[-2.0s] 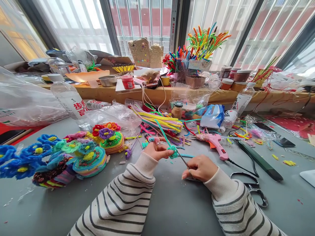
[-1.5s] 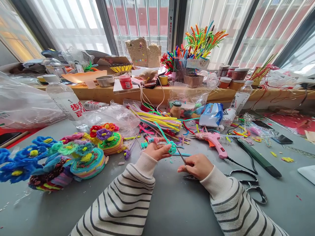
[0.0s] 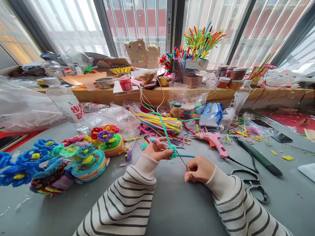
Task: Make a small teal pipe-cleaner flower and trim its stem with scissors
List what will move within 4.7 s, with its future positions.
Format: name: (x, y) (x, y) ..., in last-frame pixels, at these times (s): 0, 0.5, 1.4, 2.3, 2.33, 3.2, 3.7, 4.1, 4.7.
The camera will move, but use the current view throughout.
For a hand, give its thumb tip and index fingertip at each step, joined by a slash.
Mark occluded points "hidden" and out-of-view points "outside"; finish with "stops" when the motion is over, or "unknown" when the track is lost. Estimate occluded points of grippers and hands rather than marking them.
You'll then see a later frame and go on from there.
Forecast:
left hand: (176, 151)/(171, 139) (174, 149)/(168, 143) (174, 145)/(165, 142) (175, 148)/(166, 142) (175, 148)/(165, 142) (175, 147)/(164, 141) (176, 148)/(165, 141) stops
right hand: (180, 177)/(195, 181) (178, 173)/(196, 173) (183, 172)/(190, 177) (178, 171)/(187, 178) (178, 171)/(187, 178) (180, 170)/(190, 176) (178, 174)/(188, 176) (178, 174)/(194, 173) (183, 171)/(190, 176)

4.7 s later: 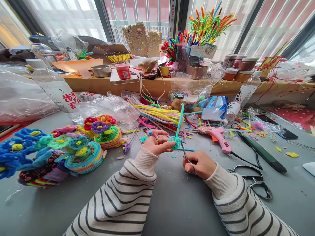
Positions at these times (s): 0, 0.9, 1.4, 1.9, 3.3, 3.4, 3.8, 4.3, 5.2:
right hand: (184, 166)/(190, 171) (184, 162)/(193, 168) (180, 169)/(189, 169) (179, 165)/(199, 167) (183, 161)/(194, 168) (184, 162)/(190, 169) (182, 165)/(188, 172) (179, 162)/(189, 171) (179, 165)/(189, 171)

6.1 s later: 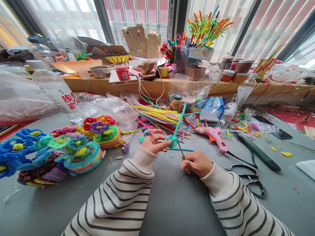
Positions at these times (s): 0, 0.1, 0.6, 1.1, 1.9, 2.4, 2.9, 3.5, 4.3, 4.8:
teal pipe-cleaner flower with stem: (172, 140) (172, 140) (173, 141) (172, 140) (171, 139) (166, 136) (159, 127) (168, 135) (176, 138) (177, 142)
small silver scissors: (183, 157) (183, 157) (183, 158) (184, 158) (183, 156) (186, 153) (174, 154) (171, 157) stops
left hand: (174, 142)/(163, 133) (173, 141)/(163, 133) (175, 142)/(164, 133) (174, 141)/(163, 133) (173, 141)/(162, 132) (167, 135)/(155, 129) (158, 124)/(149, 121) (170, 133)/(160, 125) (181, 141)/(179, 141) (182, 145)/(180, 144)
right hand: (178, 162)/(188, 174) (178, 162)/(189, 174) (178, 165)/(188, 172) (176, 165)/(191, 172) (177, 162)/(189, 175) (178, 156)/(188, 167) (175, 161)/(178, 161) (185, 136)/(183, 142) (181, 138)/(181, 139) (181, 142)/(179, 141)

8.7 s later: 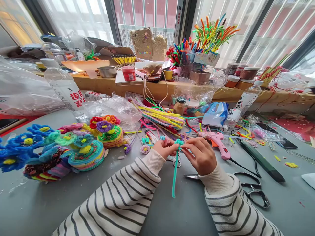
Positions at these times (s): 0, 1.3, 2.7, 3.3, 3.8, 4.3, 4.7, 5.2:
teal pipe-cleaner flower with stem: (179, 144) (179, 147) (192, 132) (177, 141) stops
left hand: (182, 145)/(177, 148) (182, 151)/(178, 149) (170, 133)/(168, 130) (179, 145)/(174, 144) (178, 145)/(176, 146) (180, 145)/(174, 146) (180, 146)/(177, 145) (182, 145)/(177, 143)
right hand: (184, 148)/(183, 147) (182, 150)/(180, 145) (193, 135)/(196, 136) (180, 144)/(180, 145) (181, 146)/(180, 147) (183, 145)/(181, 144) (182, 146)/(179, 145) (182, 144)/(181, 143)

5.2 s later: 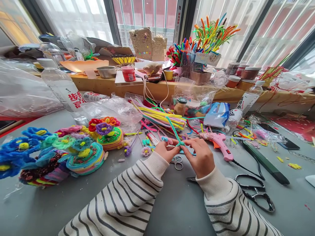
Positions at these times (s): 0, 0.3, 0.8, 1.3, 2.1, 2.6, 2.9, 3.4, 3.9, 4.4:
teal pipe-cleaner flower with stem: (181, 144) (180, 144) (180, 146) (180, 144) (183, 146) (187, 153) (187, 158) (187, 164) (180, 152) (177, 150)
left hand: (184, 147)/(179, 145) (185, 146)/(180, 144) (184, 147)/(177, 143) (185, 146)/(177, 142) (185, 147)/(183, 142) (189, 156)/(186, 150) (188, 163)/(190, 155) (188, 169)/(191, 161) (180, 155)/(181, 150) (178, 151)/(178, 147)
right hand: (184, 145)/(183, 144) (185, 145)/(183, 144) (184, 146)/(181, 149) (184, 146)/(182, 144) (185, 147)/(186, 146) (187, 144)/(187, 145) (187, 145)/(188, 149) (187, 145)/(190, 151) (197, 142)/(199, 147) (197, 141)/(194, 154)

